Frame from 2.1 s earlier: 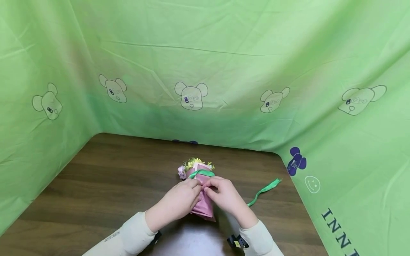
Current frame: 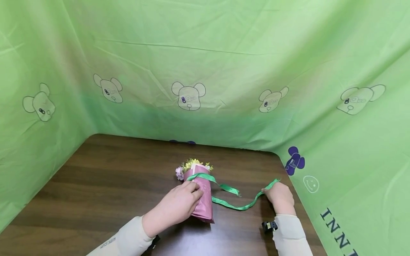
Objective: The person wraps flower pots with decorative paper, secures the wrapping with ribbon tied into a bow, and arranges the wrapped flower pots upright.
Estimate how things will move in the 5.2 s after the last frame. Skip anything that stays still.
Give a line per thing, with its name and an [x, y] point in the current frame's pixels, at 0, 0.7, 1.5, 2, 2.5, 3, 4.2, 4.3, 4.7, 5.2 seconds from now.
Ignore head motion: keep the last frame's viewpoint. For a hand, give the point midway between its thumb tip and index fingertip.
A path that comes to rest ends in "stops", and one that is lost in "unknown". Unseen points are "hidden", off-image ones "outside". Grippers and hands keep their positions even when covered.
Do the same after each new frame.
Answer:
green satin ribbon: [203, 176] [201, 176] [201, 178] [200, 178] [203, 180] [202, 184] [202, 180] [201, 180] [200, 183] [195, 184]
left hand: [204, 198] [203, 198] [204, 198] [204, 198] [200, 187] [201, 187] [194, 181] [194, 182] [190, 183] [185, 182]
right hand: [272, 194] [250, 164] [183, 154] [203, 169] [205, 183] [207, 180] [214, 180] [215, 181] [216, 187] [216, 190]

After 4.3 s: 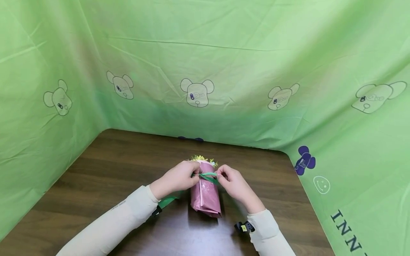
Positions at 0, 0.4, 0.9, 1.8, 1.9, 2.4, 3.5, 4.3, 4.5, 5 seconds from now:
left hand: [200, 178] [196, 179] [191, 177] [203, 181] [201, 181] [199, 180] [205, 180] [205, 185] stops
right hand: [221, 178] [222, 183] [222, 187] [220, 188] [220, 189] [221, 189] [212, 187] stops

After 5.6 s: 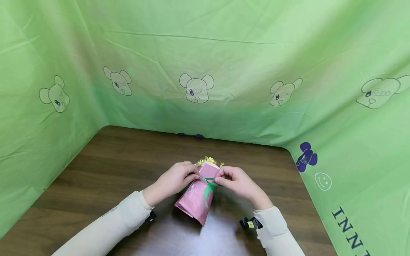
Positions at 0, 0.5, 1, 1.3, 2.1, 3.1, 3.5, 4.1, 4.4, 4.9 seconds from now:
left hand: [202, 179] [198, 177] [196, 179] [191, 181] [197, 181] [186, 190] [181, 184] [176, 183] [177, 181] [192, 166]
right hand: [220, 182] [228, 186] [228, 188] [232, 189] [216, 188] [223, 186] [231, 186] [232, 189] [233, 189] [229, 176]

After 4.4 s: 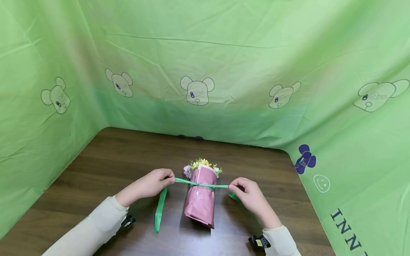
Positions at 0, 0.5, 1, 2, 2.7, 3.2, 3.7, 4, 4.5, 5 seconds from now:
green satin ribbon: [202, 185] [204, 184] [204, 184] [205, 183] [204, 176] [208, 180] [207, 183] [206, 182] [206, 180] [201, 178]
left hand: [177, 183] [193, 167] [205, 167] [206, 178] [207, 177] [208, 183] [207, 185] [206, 181] [206, 180] [205, 177]
right hand: [233, 190] [229, 177] [221, 169] [218, 173] [209, 177] [214, 175] [211, 180] [207, 182] [205, 185] [207, 180]

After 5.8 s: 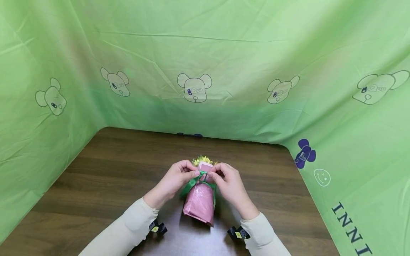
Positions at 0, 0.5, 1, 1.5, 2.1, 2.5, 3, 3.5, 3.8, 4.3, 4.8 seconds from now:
left hand: [202, 173] [200, 173] [198, 173] [196, 173] [195, 174] [193, 174] [193, 174] [191, 175] stops
right hand: [214, 174] [217, 175] [219, 176] [222, 177] [224, 178] [227, 179] [229, 181] [231, 183] [232, 184] [233, 188] [235, 190]

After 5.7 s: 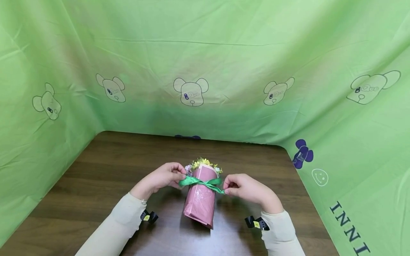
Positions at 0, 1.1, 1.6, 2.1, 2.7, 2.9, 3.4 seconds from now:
flower pot wrapped in pink paper: [202, 193] [202, 193] [201, 193] [202, 187] [205, 172] stops
left hand: [189, 178] [192, 187] [195, 190] [195, 187] [196, 174] stops
right hand: [230, 194] [223, 186] [216, 194] [214, 187] [218, 175] stops

